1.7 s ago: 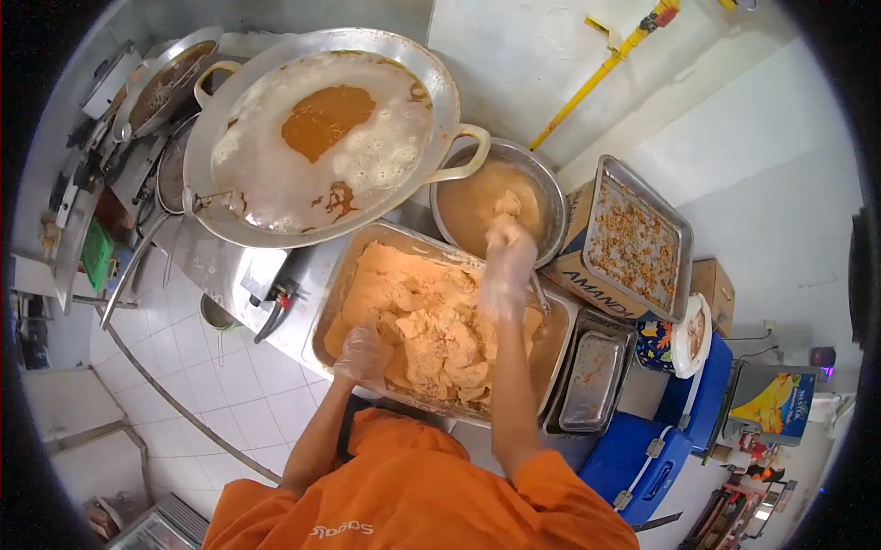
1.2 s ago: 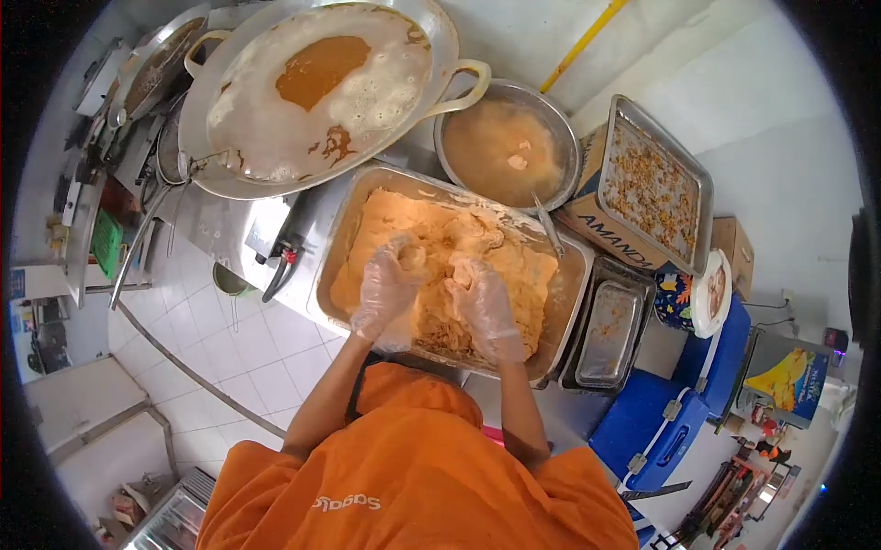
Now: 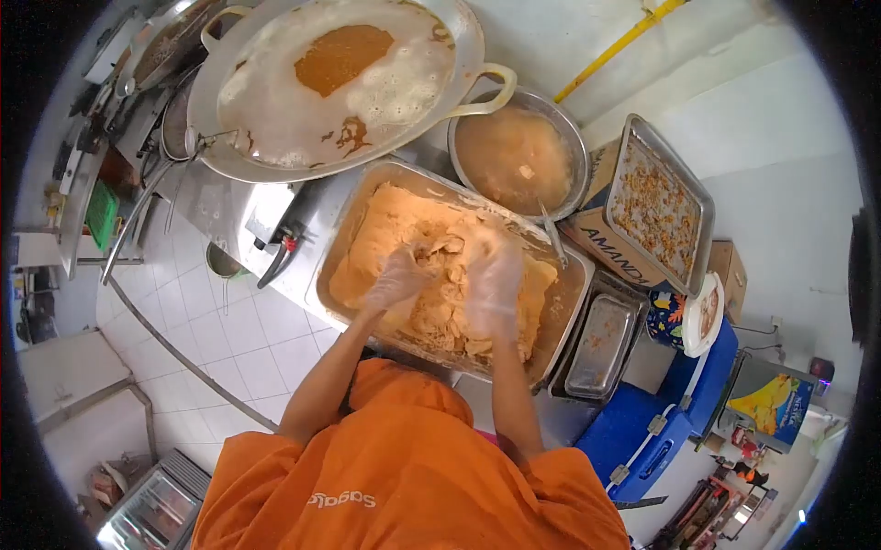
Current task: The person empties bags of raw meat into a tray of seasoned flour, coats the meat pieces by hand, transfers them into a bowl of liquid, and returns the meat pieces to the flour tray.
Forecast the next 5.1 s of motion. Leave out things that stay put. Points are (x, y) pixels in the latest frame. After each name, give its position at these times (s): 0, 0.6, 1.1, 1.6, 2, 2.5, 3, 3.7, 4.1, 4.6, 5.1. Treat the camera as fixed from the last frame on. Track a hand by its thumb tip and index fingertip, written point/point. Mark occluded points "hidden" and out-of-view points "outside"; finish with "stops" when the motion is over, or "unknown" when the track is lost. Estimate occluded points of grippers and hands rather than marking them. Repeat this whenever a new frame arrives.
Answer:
handful of floured meat pieces: (478, 252) (488, 274) (526, 174) hidden hidden hidden hidden hidden hidden hidden hidden
handful of floured meat pieces: hidden hidden hidden hidden hidden (465, 249) (522, 167) hidden hidden hidden hidden
handful of floured meat pieces: hidden hidden hidden hidden hidden hidden hidden hidden (431, 238) (540, 163) hidden
left hand: (438, 270)/(427, 257) (458, 243)/(449, 237) (435, 257)/(436, 236) (417, 248)/(404, 237) (433, 243)/(419, 229) (429, 263)/(426, 244) (416, 242)/(409, 242) (412, 265)/(411, 262) (432, 242)/(409, 206) (458, 317)/(461, 285) (449, 295)/(442, 260)
right hand: (479, 245)/(482, 240) (479, 279)/(480, 270) (532, 177)/(529, 171) (471, 243)/(489, 236) (452, 226)/(453, 217) (448, 267)/(457, 238) (524, 165)/(523, 162) (423, 221)/(423, 217) (434, 252)/(430, 227) (535, 169)/(541, 165) (446, 277)/(455, 270)

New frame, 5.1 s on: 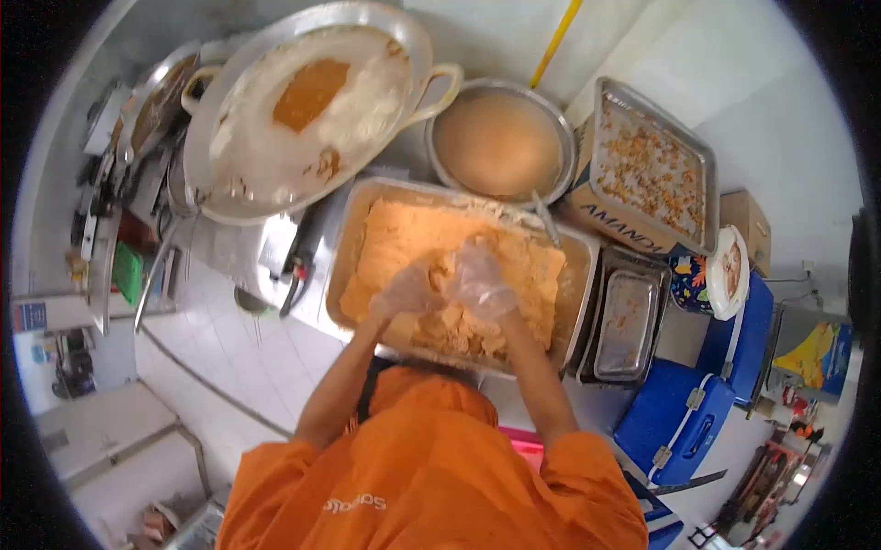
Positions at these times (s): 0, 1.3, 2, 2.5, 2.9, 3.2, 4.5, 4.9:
handful of floured meat pieces: (472, 250) (492, 169) hidden hidden hidden hidden hidden hidden
left hand: (453, 297)/(443, 263) (456, 324)/(449, 301) (442, 275)/(424, 265) (409, 254)/(411, 245) (430, 264)/(419, 254) (456, 262)/(440, 234) (420, 273)/(410, 268) (417, 255)/(401, 244)
right hand: (448, 280)/(458, 271) (489, 179)/(493, 167) (465, 244)/(484, 232) (462, 254)/(463, 240) (451, 260)/(458, 254) (455, 266)/(448, 247) (458, 259)/(455, 251) (457, 254)/(453, 242)

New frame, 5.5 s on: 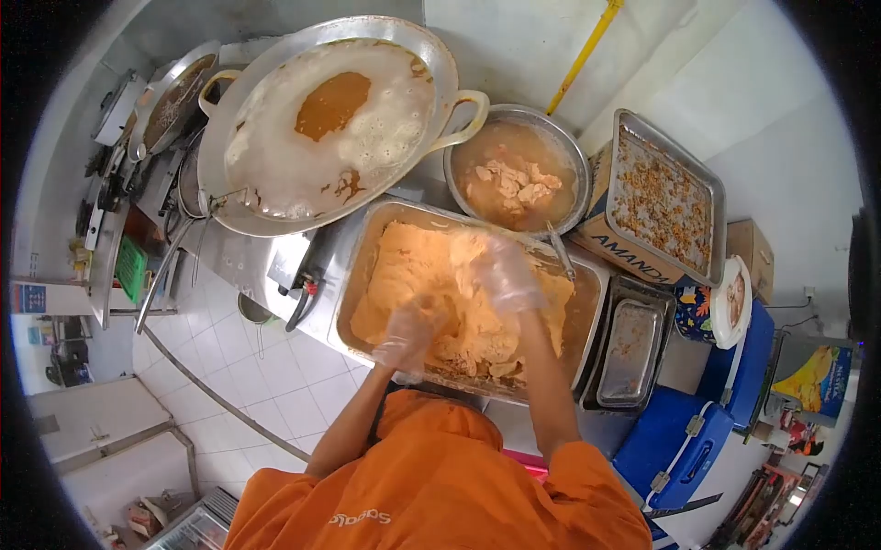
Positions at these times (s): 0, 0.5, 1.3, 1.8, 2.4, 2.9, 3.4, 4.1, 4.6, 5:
handful of floured meat pieces: (471, 249) (534, 153) hidden hidden hidden hidden hidden hidden hidden hidden
handful of floured meat pieces: hidden hidden hidden (498, 302) (507, 312) (501, 302) (561, 174) (559, 188) stops
left hand: (445, 314)/(433, 301) (459, 360)/(444, 347) (438, 315)/(427, 298) (409, 319)/(398, 297) (400, 306)/(398, 298) (485, 298)/(470, 273) (487, 324)/(480, 318) (492, 323)/(486, 331) (463, 339)/(455, 333) (469, 356)/(455, 351)
right hand: (478, 258)/(473, 247) (532, 155)/(532, 150) (481, 323)/(485, 295) (494, 319)/(496, 315) (507, 322)/(504, 314) (494, 323)/(486, 306) (565, 185)/(564, 175) (515, 231)/(500, 216) (481, 340)/(471, 324) (490, 336)/(486, 329)

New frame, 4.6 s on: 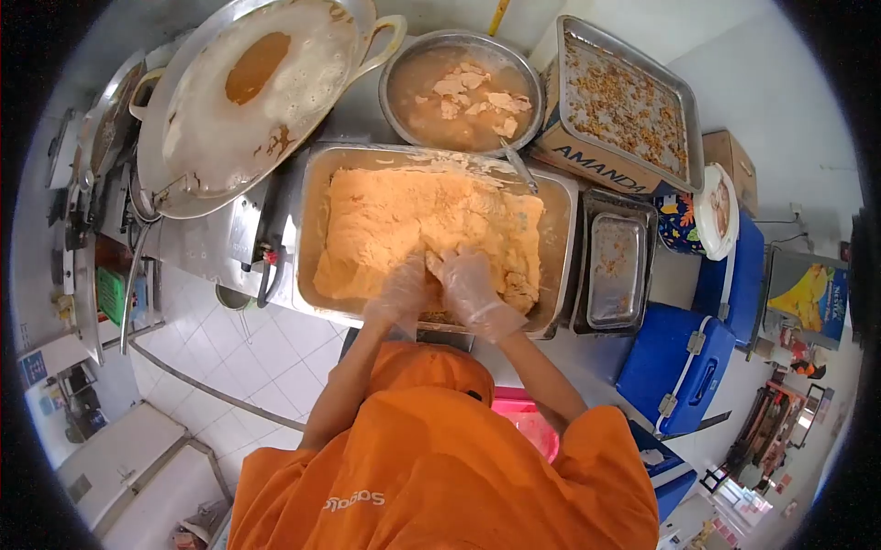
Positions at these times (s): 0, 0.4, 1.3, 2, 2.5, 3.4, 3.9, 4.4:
handful of floured meat pieces: hidden hidden (467, 282) (464, 163) (432, 75) hidden hidden hidden
handful of floured meat pieces: hidden hidden hidden hidden hidden hidden (487, 255) (445, 249)
left hand: (432, 276)/(423, 272) (441, 294)/(426, 291) (446, 273)/(432, 249) (373, 276)/(364, 279) (374, 274)/(365, 281) (471, 261)/(478, 228) (406, 268)/(405, 243) (411, 259)/(380, 216)
right hand: (449, 274)/(435, 259) (458, 268)/(452, 262) (463, 277)/(459, 252) (464, 186)/(470, 183) (426, 82)/(428, 82) (483, 251)/(485, 243) (483, 263)/(484, 259) (465, 268)/(467, 267)

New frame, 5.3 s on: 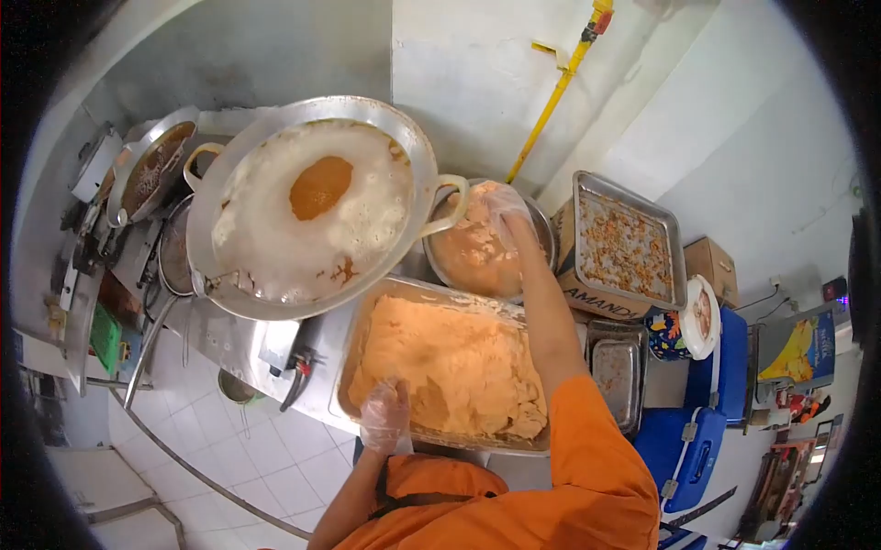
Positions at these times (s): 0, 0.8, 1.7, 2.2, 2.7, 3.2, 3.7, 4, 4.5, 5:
handful of floured meat pieces: hidden hidden hidden hidden hidden hidden hidden (490, 385) (505, 285) (503, 281)
left hand: (404, 383)/(400, 384) (481, 406)/(471, 367) (461, 413)/(439, 377) (424, 399)/(414, 387) (391, 391)/(389, 377) (429, 373)/(418, 358) (435, 378)/(425, 358) (451, 380)/(446, 363) (433, 382)/(420, 367) (459, 383)/(442, 355)
right hand: (485, 197)/(489, 201) (527, 389)/(539, 385) (489, 414)/(492, 409) (494, 414)/(500, 411) (505, 418)/(504, 410) (504, 415)/(507, 407) (518, 409)/(517, 412) (501, 405)/(503, 395) (513, 296)/(517, 291) (464, 374)/(465, 363)

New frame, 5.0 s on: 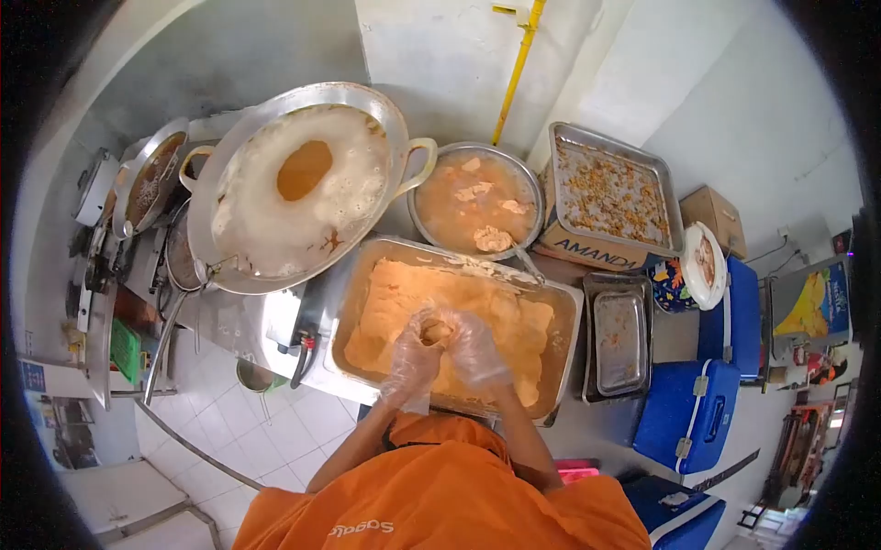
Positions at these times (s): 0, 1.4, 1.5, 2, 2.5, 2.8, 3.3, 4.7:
left hand: (449, 338)/(431, 312) (443, 363)/(433, 356) (440, 359)/(429, 348) (450, 343)/(434, 327) (466, 352)/(463, 334) (462, 344)/(447, 330) (473, 356)/(473, 311) (380, 353)/(374, 345)
right hand: (454, 329)/(455, 319) (486, 349)/(480, 335) (496, 353)/(495, 340) (493, 354)/(493, 347) (505, 329)/(502, 294) (483, 333)/(480, 312) (522, 339)/(520, 327) (440, 352)/(441, 351)

